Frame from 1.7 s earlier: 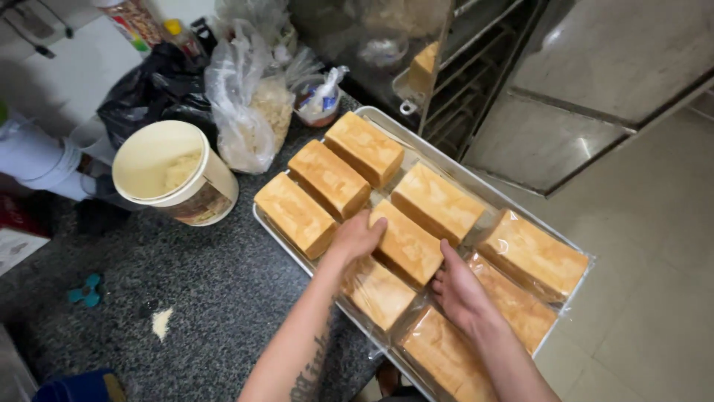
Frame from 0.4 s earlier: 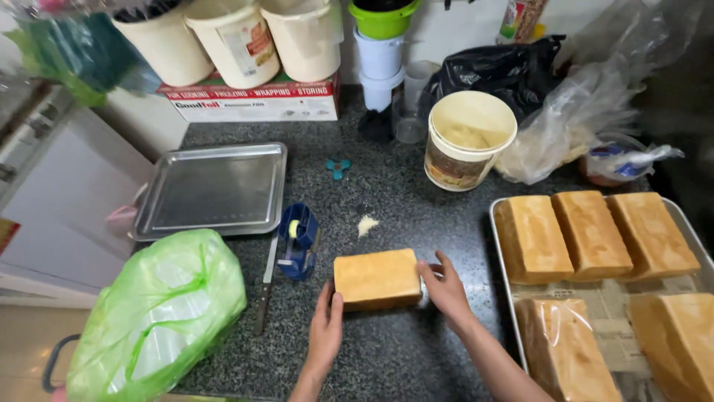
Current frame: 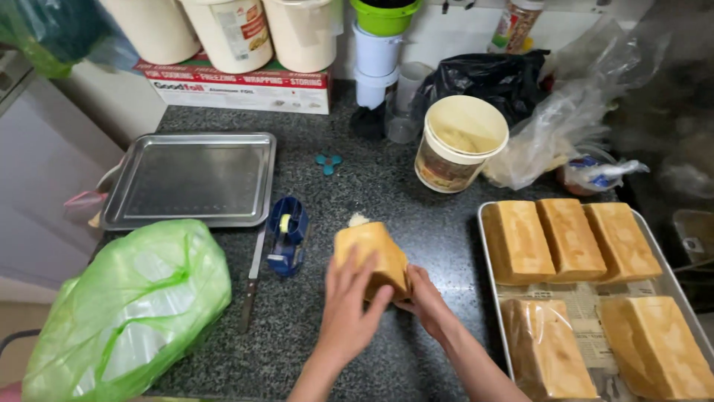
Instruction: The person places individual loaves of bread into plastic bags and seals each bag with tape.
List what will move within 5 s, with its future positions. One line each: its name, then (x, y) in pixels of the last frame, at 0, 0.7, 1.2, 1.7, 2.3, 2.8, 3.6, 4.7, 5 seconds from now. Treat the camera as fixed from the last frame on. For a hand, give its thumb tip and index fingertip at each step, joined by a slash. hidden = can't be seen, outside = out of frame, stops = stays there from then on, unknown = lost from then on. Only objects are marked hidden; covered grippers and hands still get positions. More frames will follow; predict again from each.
golden loaf of bread: (373, 257) (390, 263) stops
clear plastic bag: hidden hidden hidden hidden (110, 314) (150, 395) (329, 325) (439, 345) (423, 345)
left hand: (387, 291)/(372, 254) (302, 299)/(301, 259) (152, 334)/(150, 321) (123, 313)/(115, 324) (52, 304)/(75, 303) (168, 322)/(159, 368) (315, 293)/(311, 317) (352, 245)/(373, 299) (366, 257)/(376, 300)
right hand: (412, 267)/(402, 268) (345, 240)/(319, 235) (163, 300)/(147, 300) (160, 323)/(155, 318) (162, 311)/(163, 274) (164, 340)/(162, 313) (368, 292)/(366, 293) (445, 235)/(447, 266) (467, 234)/(465, 257)

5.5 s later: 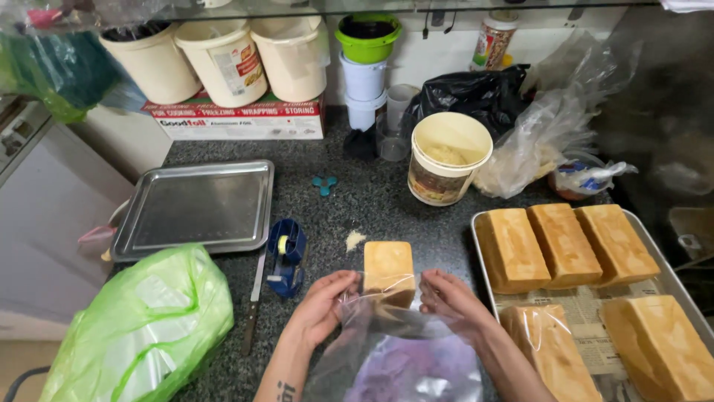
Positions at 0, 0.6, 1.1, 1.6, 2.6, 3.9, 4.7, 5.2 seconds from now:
golden loaf of bread: (388, 274) (388, 274) (388, 274) (388, 274) (387, 281) (386, 278) (385, 283) (286, 386)
clear plastic bag: (396, 348) (394, 269) (391, 277) (386, 271) (387, 255) (386, 274) (385, 283) (282, 392)
left hand: (355, 277)/(358, 275) (364, 251)/(368, 258) (356, 287)/(355, 282) (349, 253)/(358, 250) (349, 284)/(368, 272) (350, 281)/(368, 267) (350, 295)/(367, 289) outside
right hand: (423, 272)/(429, 282) (405, 255)/(411, 263) (402, 283)/(403, 282) (432, 248)/(427, 251) (428, 275)/(402, 262) (427, 264)/(395, 257) (415, 272)/(386, 269) (310, 354)/(290, 348)

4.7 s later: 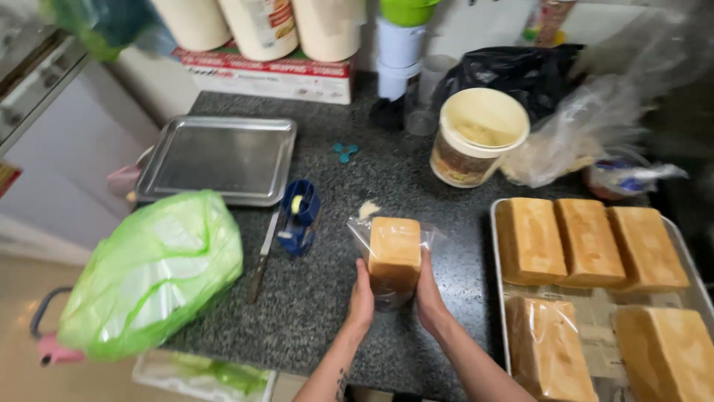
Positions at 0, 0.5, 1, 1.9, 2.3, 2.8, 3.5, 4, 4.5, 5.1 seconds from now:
golden loaf of bread: (394, 256) (285, 340) (281, 384) (381, 266) stops
clear plastic bag: (394, 256) (282, 343) (280, 392) (372, 258) (375, 246) (386, 244) (387, 241) (387, 241) (387, 241) (391, 246)
left hand: (358, 263)/(376, 260) (254, 375)/(256, 366) (264, 339)/(271, 335) (326, 240)/(330, 237) (353, 217)/(339, 230) (349, 226)/(348, 227) (341, 265)/(339, 245) (352, 283)/(341, 253) (329, 264)/(328, 244) (361, 226)/(360, 193)
right hand: (426, 248)/(397, 242) (312, 311)/(294, 304) (296, 305)/(293, 306) (423, 252)/(421, 250) (404, 207)/(412, 206) (428, 228)/(421, 208) (442, 260)/(420, 253) (435, 271)/(416, 260) (447, 255)/(433, 241) (428, 240)/(427, 203)

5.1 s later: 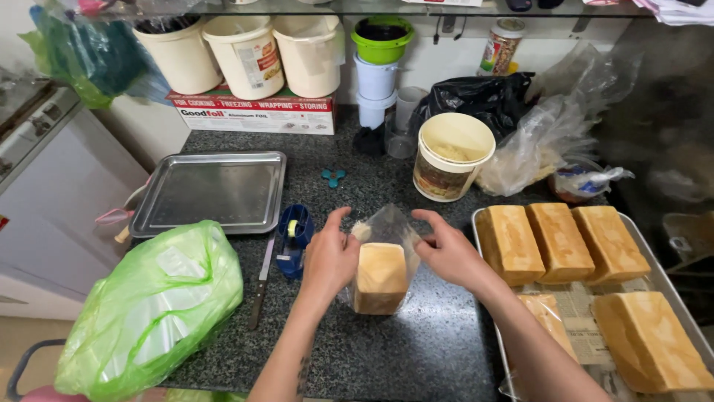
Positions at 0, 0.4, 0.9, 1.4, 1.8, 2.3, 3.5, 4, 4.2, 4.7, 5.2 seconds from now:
clear plastic bag: (383, 257) (381, 257) (379, 256) (377, 249) (378, 251) (382, 252) (372, 274) stops
left hand: (355, 239)/(351, 210) (344, 282)/(315, 248) (364, 269)/(344, 265) (386, 281)/(384, 259) (387, 300)/(385, 279) (393, 265)/(391, 257) (377, 241)/(392, 227) (386, 242)/(385, 211) (377, 239)/(381, 240) (384, 255)/(394, 246) (378, 284)/(392, 262)
right hand: (415, 248)/(411, 215) (419, 268)/(441, 230) (387, 269)/(411, 259) (395, 267)/(396, 262) (386, 280)/(383, 264) (399, 266)/(402, 264) (380, 292)/(374, 272) (375, 295)/(373, 270) (374, 295)/(372, 271) (372, 303)/(374, 272) (380, 298)/(394, 277)

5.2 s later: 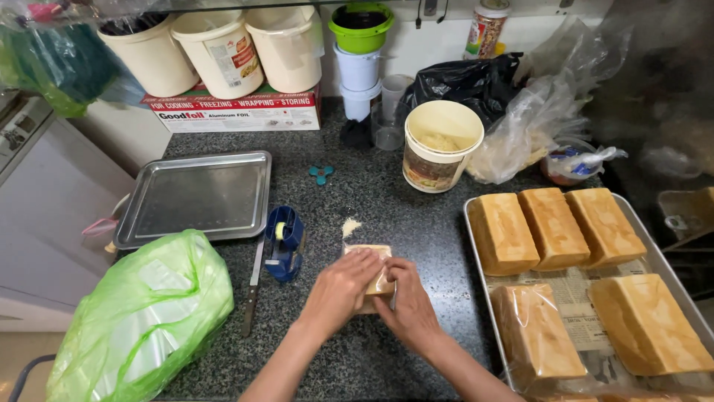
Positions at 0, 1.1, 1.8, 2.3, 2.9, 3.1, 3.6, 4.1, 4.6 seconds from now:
golden loaf of bread: (368, 277) (353, 271) (347, 274) (345, 272) (341, 274) (342, 274) (345, 275) stops
clear plastic bag: (368, 275) (353, 270) (346, 273) (345, 271) (341, 273) (342, 273) (345, 274) (346, 267) (347, 268)
strip of clear tape: hidden hidden hidden (279, 246) (270, 263) (269, 266) (299, 273) (338, 282) (340, 281)
left hand: (371, 284)/(384, 260) (338, 292)/(344, 269) (288, 251)/(280, 254) (277, 256)/(279, 262) (272, 270)/(277, 278) (273, 271)/(277, 274) (266, 276)/(264, 282) (336, 271)/(342, 280) (343, 269)/(343, 286)
right hand: (374, 298)/(387, 276) (354, 294)/(338, 258) (352, 296)/(337, 261) stops

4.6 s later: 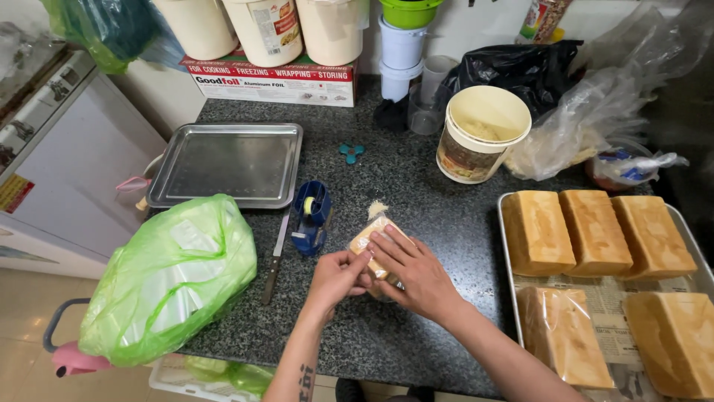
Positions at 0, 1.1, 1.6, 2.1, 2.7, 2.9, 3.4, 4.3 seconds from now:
golden loaf of bread: (376, 255) (375, 253) (376, 251) (386, 251) (364, 278) (356, 282) (377, 283) (645, 343)
clear plastic bag: (376, 252) (375, 252) (376, 249) (386, 251) (364, 276) (356, 280) (377, 281) (643, 340)
strip of clear tape: (367, 265) (367, 279) hidden hidden hidden hidden hidden hidden
left hand: (371, 253)/(369, 270) (363, 272)/(368, 275) (363, 266)/(352, 263) (368, 264)/(348, 243) (337, 249)/(333, 225) (327, 251)/(330, 229) (338, 258)/(347, 234) (480, 302)/(483, 283)
right hand: (376, 283)/(365, 246) (375, 283)/(365, 254) (374, 286)/(375, 239) (372, 287)/(430, 243) (388, 246)/(366, 246) (381, 249)/(363, 243) (392, 248)/(397, 235) (663, 312)/(658, 300)

